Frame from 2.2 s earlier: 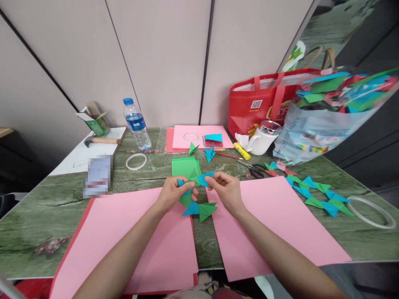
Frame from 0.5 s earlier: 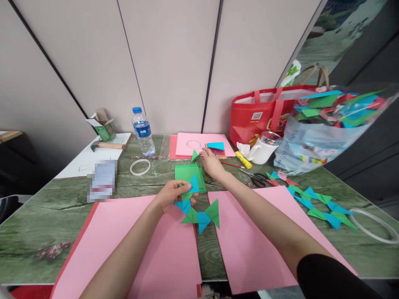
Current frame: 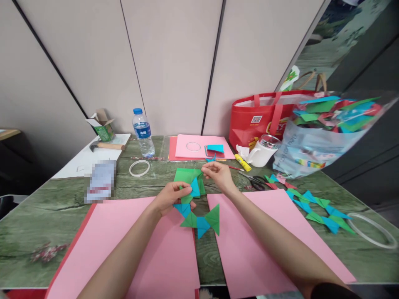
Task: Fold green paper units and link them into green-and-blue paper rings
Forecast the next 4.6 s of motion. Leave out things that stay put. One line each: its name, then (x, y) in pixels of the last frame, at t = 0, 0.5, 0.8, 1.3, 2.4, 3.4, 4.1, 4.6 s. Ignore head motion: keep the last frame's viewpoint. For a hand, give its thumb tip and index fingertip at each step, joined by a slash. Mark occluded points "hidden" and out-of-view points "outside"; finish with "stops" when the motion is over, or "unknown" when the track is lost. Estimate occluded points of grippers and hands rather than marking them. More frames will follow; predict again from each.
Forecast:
folded green paper unit: (197, 173) (204, 191) (205, 195) (212, 187) (215, 187) (216, 187) (214, 187) (212, 189)
left hand: (193, 188)/(192, 194) (195, 191)/(194, 194) (193, 188)/(193, 191) (191, 184)/(191, 187) (195, 187)/(197, 193) (194, 188)/(197, 194) (197, 190)/(199, 195) (199, 192)/(198, 200)
right hand: (202, 168)/(204, 168) (204, 187)/(203, 189) (198, 206)/(195, 188) (208, 189)/(204, 182) (208, 191)/(208, 185) (209, 191)/(208, 185) (209, 188)/(207, 186) (207, 192)/(218, 199)

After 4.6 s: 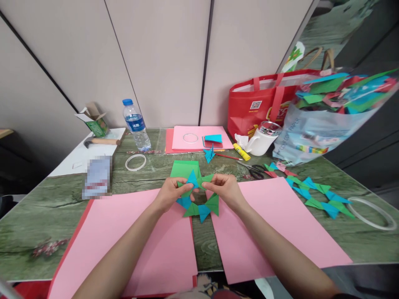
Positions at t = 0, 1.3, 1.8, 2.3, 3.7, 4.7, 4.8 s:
folded green paper unit: (206, 180) (203, 179) (192, 180) stops
folded blue paper unit: (209, 155) (209, 155) (208, 156) (207, 154) (210, 169) (207, 172) (207, 173)
left hand: (194, 184)/(193, 192) (199, 193)/(199, 195) (191, 183)/(188, 183) (189, 182)/(188, 184) (188, 181)/(188, 179) (187, 179)/(188, 178) (186, 178)/(187, 178)
right hand: (202, 183)/(214, 190) (200, 185)/(208, 185) (213, 159)/(209, 152) (209, 155)/(207, 155) (211, 173)/(212, 168) (208, 177)/(210, 173) (208, 177)/(210, 174)

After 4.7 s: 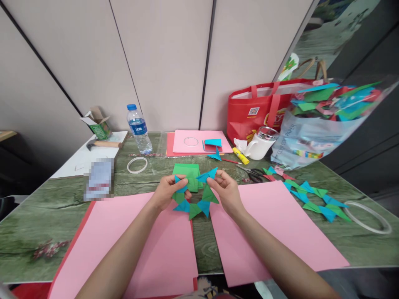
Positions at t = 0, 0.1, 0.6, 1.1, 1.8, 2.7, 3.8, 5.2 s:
green-and-blue paper ring: (196, 198) (196, 198) (197, 197) (197, 198) (197, 197) (197, 197) (199, 186) (202, 184)
folded green paper unit: (193, 183) (193, 183) (192, 182) (192, 182) (193, 182) (193, 182) (192, 183) (196, 196)
folded blue paper unit: (208, 175) (208, 175) (208, 179) (208, 179) (208, 178) (209, 179) (213, 183) (219, 197)
left hand: (188, 181)/(189, 181) (188, 181)/(188, 181) (188, 183)/(188, 182) (188, 182)/(188, 181) (188, 183)/(188, 179) (189, 182)/(190, 180) (194, 188)/(195, 188) (189, 195)/(201, 189)
right hand: (209, 179)/(210, 176) (209, 180)/(211, 177) (207, 183)/(211, 180) (207, 183)/(210, 180) (207, 182)/(211, 179) (208, 183)/(214, 183) (212, 186)/(215, 183) (213, 200)/(212, 198)

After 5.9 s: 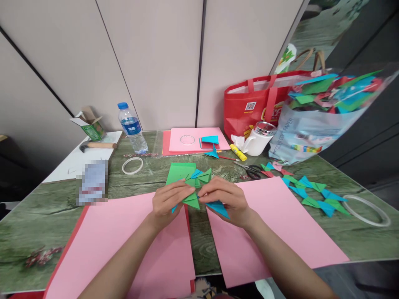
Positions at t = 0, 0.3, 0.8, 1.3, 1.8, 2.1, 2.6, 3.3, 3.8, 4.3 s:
green-and-blue paper ring: (198, 188) (197, 188) (198, 189) (197, 189) (197, 192) (197, 191) (195, 191) (196, 197) stops
folded green paper unit: (193, 200) (193, 200) (193, 202) (192, 202) (193, 198) (188, 193) (189, 184) stops
folded blue paper unit: (217, 208) (217, 208) (218, 211) (218, 208) (216, 196) (209, 189) (204, 182) (203, 184) (202, 186) (200, 185)
left hand: (186, 198)/(197, 192) (186, 199)/(197, 193) (186, 199)/(198, 193) (186, 198)/(197, 193) (189, 198)/(197, 194) (195, 196)/(197, 193) (193, 190)/(196, 195) stops
right hand: (206, 202)/(201, 203) (205, 202)/(202, 204) (207, 203)/(200, 204) (206, 204)/(200, 204) (202, 199)/(201, 198) (200, 195)/(201, 187) (208, 184)/(210, 187) (207, 185)/(210, 182) (205, 186)/(208, 182) (203, 185)/(207, 184)

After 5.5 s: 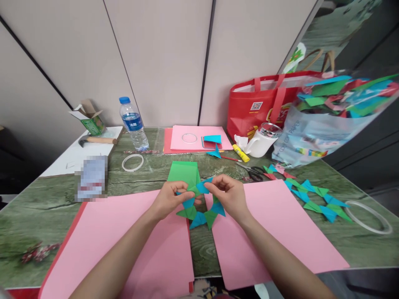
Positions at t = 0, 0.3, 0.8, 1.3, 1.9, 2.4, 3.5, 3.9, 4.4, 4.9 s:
folded green paper unit: (193, 188) (185, 186) (178, 184) stops
folded blue paper unit: (204, 186) (197, 185) (190, 181) (191, 182) (191, 185) (191, 186) (192, 185) (192, 184) stops
left hand: (197, 195)/(189, 199) (195, 189)/(195, 190) (190, 186)/(191, 189) (191, 185)/(194, 192) (191, 188)/(196, 193) (190, 188)/(195, 194) (191, 188)/(196, 194) (192, 187)/(197, 192) stops
right hand: (206, 185)/(211, 188) (199, 193)/(201, 184) (204, 186)/(205, 183) (206, 186)/(201, 182) (205, 190)/(201, 188) (206, 191)/(201, 188) (206, 189)/(202, 187) (207, 189)/(201, 186) (205, 189)/(201, 188) (205, 188)/(202, 184)

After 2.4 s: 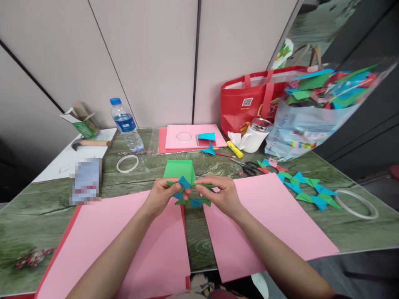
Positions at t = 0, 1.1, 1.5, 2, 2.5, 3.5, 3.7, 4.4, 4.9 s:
green-and-blue paper ring: (191, 193) (193, 193) (192, 192) (192, 194) (192, 196) (190, 198) (190, 198) (188, 202) (188, 196)

